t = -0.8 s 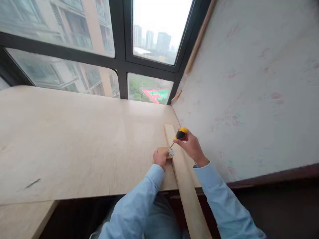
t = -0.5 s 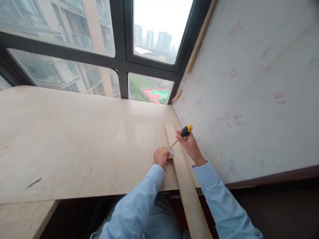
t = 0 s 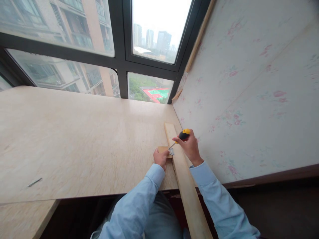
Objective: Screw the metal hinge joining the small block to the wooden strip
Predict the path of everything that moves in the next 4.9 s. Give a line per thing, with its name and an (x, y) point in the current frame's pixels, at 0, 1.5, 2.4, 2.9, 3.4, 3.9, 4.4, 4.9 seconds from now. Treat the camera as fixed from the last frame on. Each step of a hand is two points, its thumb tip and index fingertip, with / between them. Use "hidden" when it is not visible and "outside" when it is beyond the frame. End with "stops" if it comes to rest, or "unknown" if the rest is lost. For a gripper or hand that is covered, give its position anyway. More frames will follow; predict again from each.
yellow and black screwdriver: (181, 137) (182, 138) (181, 136) (182, 138) (180, 137) (181, 137) (181, 135) (185, 131)
right hand: (173, 137)/(182, 134) (178, 137)/(182, 130) (176, 135)/(181, 134) (175, 136)/(183, 134) (177, 138)/(179, 132) (177, 137)/(182, 128) (177, 134)/(182, 130) (182, 130)/(188, 126)

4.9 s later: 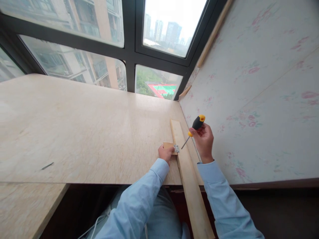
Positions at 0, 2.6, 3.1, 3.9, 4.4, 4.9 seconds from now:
yellow and black screwdriver: (194, 129) hidden (189, 144) stops
right hand: (190, 128)/(196, 124) (59, 170)/(60, 173) (93, 158)/(87, 161) (182, 150)/(181, 148) (178, 149)/(175, 148) (178, 150)/(173, 149)

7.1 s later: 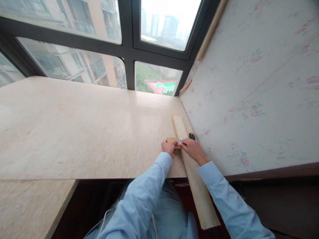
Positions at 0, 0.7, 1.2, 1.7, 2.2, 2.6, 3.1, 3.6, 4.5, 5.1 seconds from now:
yellow and black screwdriver: (192, 136) (192, 136) (194, 142) (206, 131) (202, 132) (198, 132) (198, 133) (197, 132) (193, 131) (196, 133)
right hand: (179, 144)/(182, 147) (180, 143)/(181, 147) (194, 146)/(194, 146) (206, 134)/(203, 131) (197, 136)/(199, 131) (194, 136)/(195, 133) (193, 137)/(194, 133) (193, 137)/(193, 133) (188, 133)/(190, 130) (187, 133)/(193, 130)

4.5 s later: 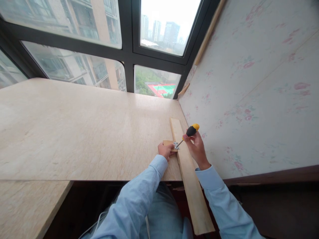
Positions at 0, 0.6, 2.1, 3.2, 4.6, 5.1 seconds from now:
right hand: (184, 136)/(186, 133) (182, 136)/(189, 133) (193, 136)/(199, 123) (193, 136)/(194, 125) (195, 130)/(196, 122) (190, 132)/(193, 123)

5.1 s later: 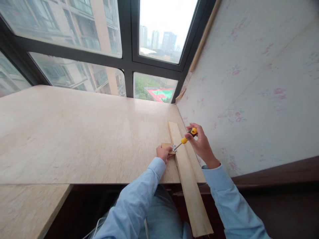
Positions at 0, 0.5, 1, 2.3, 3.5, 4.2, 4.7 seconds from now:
right hand: (186, 134)/(189, 125) (184, 135)/(191, 128) (184, 134)/(191, 128) (188, 137)/(192, 126) (188, 137)/(189, 130) (187, 140)/(193, 133) (185, 139)/(192, 129)

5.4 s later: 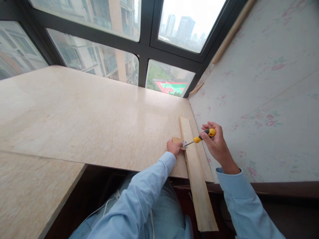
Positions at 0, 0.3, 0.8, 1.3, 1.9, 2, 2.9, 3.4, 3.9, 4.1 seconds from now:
right hand: (201, 133)/(205, 126) (200, 134)/(203, 129) (202, 135)/(204, 126) (202, 135)/(206, 125) (203, 136)/(207, 128) (202, 134)/(208, 132) (203, 138)/(207, 126) (205, 133)/(212, 128) (203, 135)/(212, 127) (205, 137)/(209, 126)

